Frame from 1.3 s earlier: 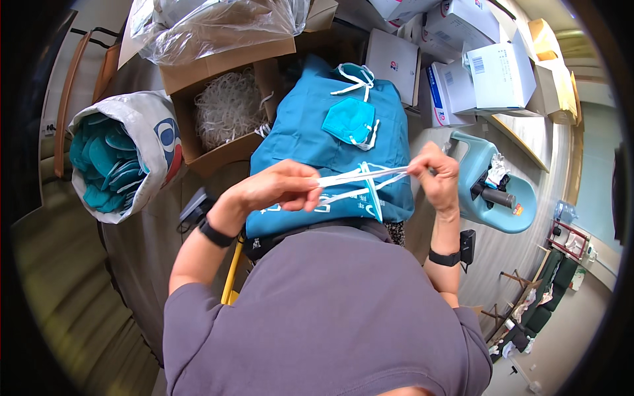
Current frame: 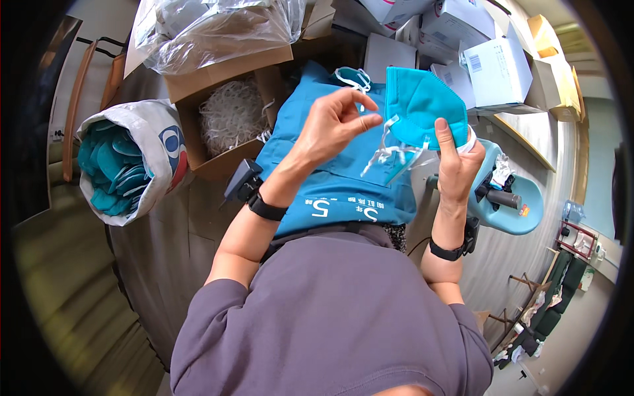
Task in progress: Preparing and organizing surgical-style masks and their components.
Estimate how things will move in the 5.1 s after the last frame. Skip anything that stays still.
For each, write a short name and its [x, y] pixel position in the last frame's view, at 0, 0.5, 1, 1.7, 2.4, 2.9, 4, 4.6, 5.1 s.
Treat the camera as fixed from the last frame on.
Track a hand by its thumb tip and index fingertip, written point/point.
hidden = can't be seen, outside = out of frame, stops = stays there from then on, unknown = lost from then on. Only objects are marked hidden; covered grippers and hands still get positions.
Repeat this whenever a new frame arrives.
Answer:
teal mask with white straps: [401, 161] [409, 159] [387, 155] [373, 157] [392, 143] [433, 161] [375, 155] [358, 167] [358, 167]
teal mask with white straps: [424, 107] [408, 95] [411, 104] [356, 141] [387, 167] [395, 196] [368, 161] [352, 163] [352, 163]
teal mask with white straps: [351, 78] [351, 78] [351, 78] [351, 78] [351, 78] [351, 78] [351, 78] [372, 84] [361, 124]
left hand: [378, 118]/[372, 108] [403, 143]/[398, 138] [333, 162]/[352, 171] [367, 151]/[366, 167] [331, 181]/[314, 202] [285, 189]/[268, 209] [334, 87]/[330, 99] [359, 107]/[354, 102] [312, 194]/[310, 188]
right hand: [437, 124]/[433, 122] [426, 110]/[418, 117] [418, 116]/[412, 121] [363, 141]/[364, 145] [403, 142]/[404, 147] [455, 147]/[450, 150] [359, 183]/[356, 178] [407, 121]/[389, 133] [371, 105]/[383, 95]

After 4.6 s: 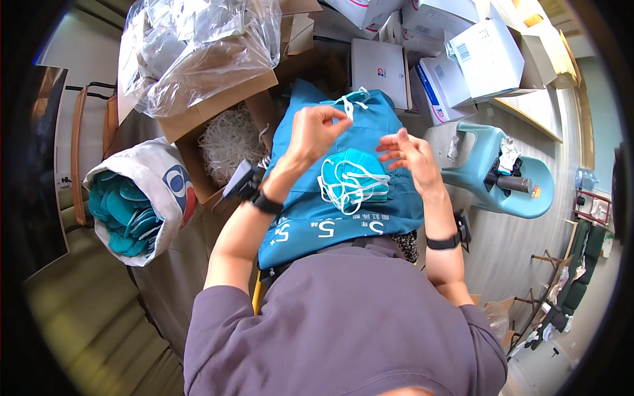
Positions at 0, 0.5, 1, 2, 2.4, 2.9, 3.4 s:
teal mask with white straps: [357, 100] [354, 142] [356, 136] [366, 115] [374, 117] [372, 159] [358, 164]
left hand: [349, 125]/[343, 120] [316, 219]/[313, 213] [285, 185]/[282, 179] [360, 155]/[359, 149] [351, 167]/[359, 177] [336, 147]/[351, 165] [343, 166]/[340, 189]
right hand: [398, 132]/[383, 145] [363, 118]/[373, 105] [366, 128]/[372, 123] [384, 87]/[388, 90] [394, 90]/[396, 92] [397, 122]/[400, 107] [359, 159]/[364, 161]

